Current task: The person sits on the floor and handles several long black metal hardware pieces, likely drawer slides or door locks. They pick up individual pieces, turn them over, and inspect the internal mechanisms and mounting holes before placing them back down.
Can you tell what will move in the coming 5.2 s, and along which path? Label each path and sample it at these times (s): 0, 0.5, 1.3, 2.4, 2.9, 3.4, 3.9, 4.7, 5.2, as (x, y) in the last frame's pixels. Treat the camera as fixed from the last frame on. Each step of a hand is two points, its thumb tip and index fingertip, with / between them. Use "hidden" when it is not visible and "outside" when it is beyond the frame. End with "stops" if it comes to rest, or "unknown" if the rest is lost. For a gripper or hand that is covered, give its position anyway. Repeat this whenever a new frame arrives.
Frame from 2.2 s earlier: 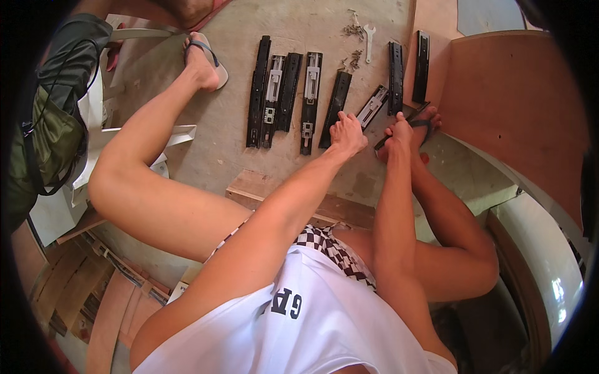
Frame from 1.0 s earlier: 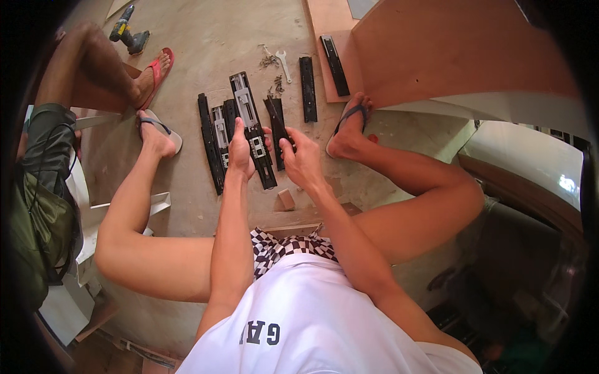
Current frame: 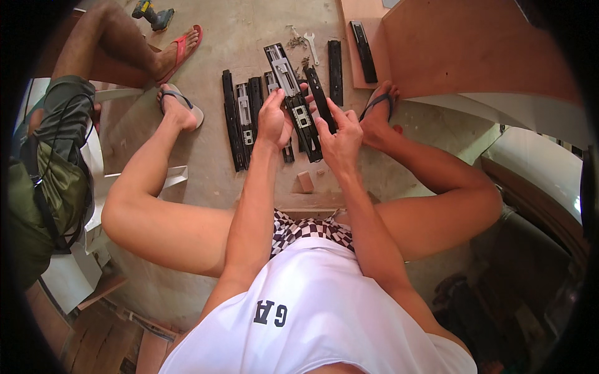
black drawer slide with grey mechanism: (295, 105) (257, 90) (239, 88) (230, 75) (234, 67) (241, 59) (238, 62) (224, 74) (219, 74)
narrow black inner slide rail: (321, 101) (308, 133) (300, 149) (290, 151) (287, 142) (289, 136) (293, 142) (293, 161) (289, 159)
left hand: (279, 89)/(296, 83) (237, 81)/(250, 71) (217, 83)/(228, 72) (202, 70)/(218, 56) (197, 59)/(216, 40) (202, 52)/(224, 27) (197, 55)/(220, 30) (180, 64)/(202, 43) (173, 67)/(195, 43)
right hand: (319, 120)/(328, 100) (315, 155)/(318, 129) (312, 172)/(312, 147) (299, 181)/(299, 150) (292, 179)/(293, 138) (289, 174)/(291, 131) (298, 181)/(299, 139) (302, 197)/(300, 158) (300, 198)/(296, 157)

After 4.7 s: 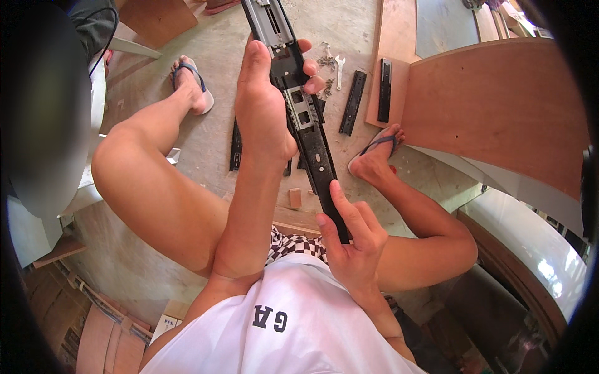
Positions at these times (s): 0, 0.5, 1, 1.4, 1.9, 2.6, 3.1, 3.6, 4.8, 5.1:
black drawer slide with grey mechanism: (289, 75) (286, 74) (304, 69) (313, 75) (306, 80) (319, 83) (308, 85) (302, 86) (323, 86) (338, 87)
narrow black inner slide rail: (325, 182) (322, 179) (329, 166) (331, 170) (335, 174) (341, 185) (340, 185) (333, 189) (338, 181) (343, 178)
left hand: (250, 44)/(280, 34) (243, 44)/(275, 31) (267, 47)/(300, 42) (279, 53)/(310, 45) (260, 57)/(299, 44) (263, 62)/(315, 37) (253, 55)/(297, 33) (255, 52)/(289, 40) (278, 57)/(320, 38) (293, 65)/(339, 46)
right hand: (322, 217)/(336, 182) (319, 217)/(333, 181) (324, 202)/(339, 166) (322, 198)/(335, 165) (331, 196)/(340, 189) (332, 200)/(334, 212) (334, 202)/(332, 213) (334, 205)/(324, 224) (333, 195)/(323, 209) (335, 193)/(327, 201)

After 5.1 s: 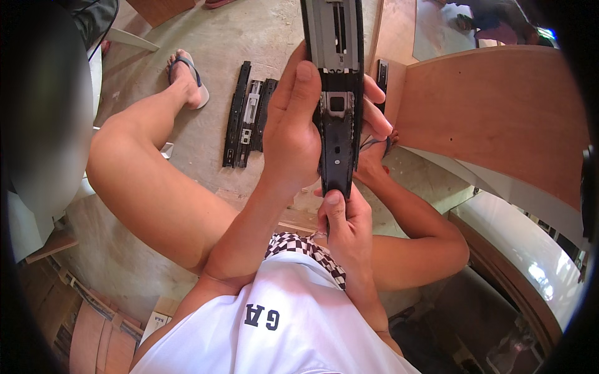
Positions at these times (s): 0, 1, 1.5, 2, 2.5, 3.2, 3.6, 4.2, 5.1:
black drawer slide with grey mechanism: (338, 84) (342, 88) (316, 98) (299, 93) (297, 93) (290, 98) (311, 93) (332, 97) (327, 113)
narrow black inner slide rail: (337, 176) (336, 173) (326, 181) (321, 175) (320, 174) (319, 178) (333, 166) (340, 151) (330, 159)
left hand: (294, 60)/(341, 44) (312, 64)/(362, 79) (257, 49)/(329, 41) (252, 51)/(309, 47) (248, 48)/(303, 45) (243, 59)/(291, 45) (271, 66)/(329, 56) (326, 79)/(360, 74) (318, 72)/(331, 90)
right hand: (329, 190)/(320, 198) (330, 182)/(322, 186) (325, 194)/(314, 209) (323, 187)/(316, 191) (329, 184)/(312, 186) (353, 211)/(348, 182) (389, 200)/(364, 178) (378, 197)/(365, 175) (326, 263)/(345, 193)

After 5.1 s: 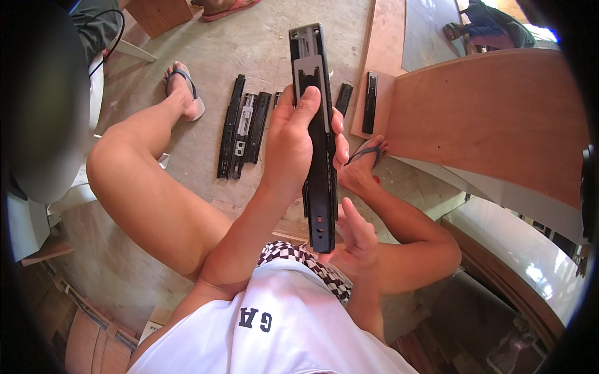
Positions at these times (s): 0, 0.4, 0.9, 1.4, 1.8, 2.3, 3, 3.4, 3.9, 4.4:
black drawer slide with grey mechanism: (316, 122) (321, 123) (324, 123) (329, 130) (335, 141) (350, 156) (307, 138) (303, 146) (310, 157) (315, 144)
narrow black inner slide rail: (320, 164) (323, 139) (325, 132) (329, 139) (334, 153) (347, 168) (309, 146) (305, 153) (312, 161) (316, 146)
left hand: (308, 84)/(321, 100) (310, 87)/(323, 103) (315, 94)/(324, 105) (317, 90)/(341, 78) (332, 120)/(358, 81) (345, 143)/(375, 104) (309, 78)/(307, 86) (282, 79)/(291, 84) (299, 95)/(304, 100) (285, 87)/(290, 97)
right hand: (319, 263)/(335, 197) (321, 226)/(336, 193) (326, 206)/(342, 172) (329, 198)/(330, 186) (335, 195)/(339, 188) (346, 193)/(351, 183) (321, 198)/(318, 190) (334, 186)/(329, 193) (317, 127)/(322, 144) (337, 112)/(342, 120)

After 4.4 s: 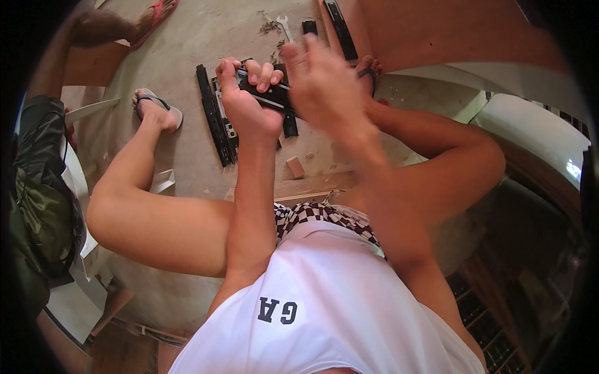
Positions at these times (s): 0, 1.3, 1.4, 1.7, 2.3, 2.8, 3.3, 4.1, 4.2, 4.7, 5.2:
black drawer slide with grey mechanism: (285, 100) (278, 113) (274, 102) (266, 110) (277, 116) (288, 137) (328, 108) (319, 47) (325, 33) (336, 19) (338, 19)
narrow black inner slide rail: (287, 101) (283, 116) (278, 107) (269, 113) (281, 119) (290, 138) (330, 112) (320, 50) (326, 35) (337, 22) (339, 22)
left hand: (224, 62)/(234, 68) (202, 63)/(219, 59) (205, 57)/(218, 51) (190, 83)/(223, 61) (194, 81)/(235, 53) (233, 83)/(244, 95) (224, 74)/(246, 78) (306, 81)/(305, 75) (299, 84)/(297, 78) (293, 96)/(291, 94) (293, 115)/(289, 115)
right hand: (288, 57)/(304, 62) (290, 135)/(282, 128) (291, 137)/(280, 109) (291, 152)/(270, 108) (302, 153)/(314, 111) (312, 164)/(308, 150) (352, 169)/(331, 149) (315, 75)/(332, 59) (321, 58)/(338, 44) (327, 40)/(343, 38) (334, 37)/(356, 36)

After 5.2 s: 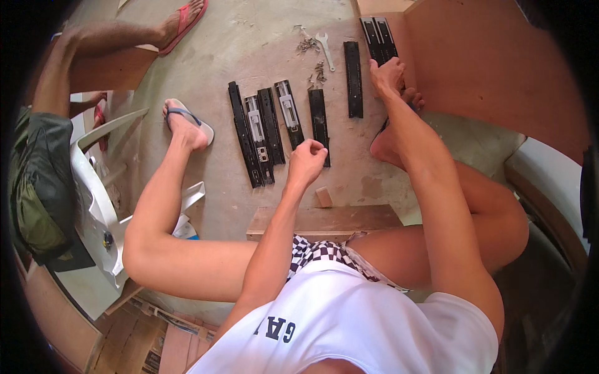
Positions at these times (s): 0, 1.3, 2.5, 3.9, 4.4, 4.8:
black drawer slide with grey mechanism: (375, 45) (372, 58) stops
narrow black inner slide rail: (376, 48) (373, 62) stops
long black telescopic drawer slide: (243, 134) (243, 134) (275, 121) (311, 183) (340, 175) (338, 176)
left hand: (322, 150)/(319, 148) (293, 152)/(279, 142) (281, 137)/(278, 139) (282, 224)/(291, 221) (280, 229)/(294, 192) (271, 222)/(291, 183)
right hand: (371, 61)/(395, 61) (316, 162)/(324, 162) (323, 79)/(330, 66) (399, 68)/(397, 66) (469, 76)/(446, 59) (489, 82)/(476, 70)

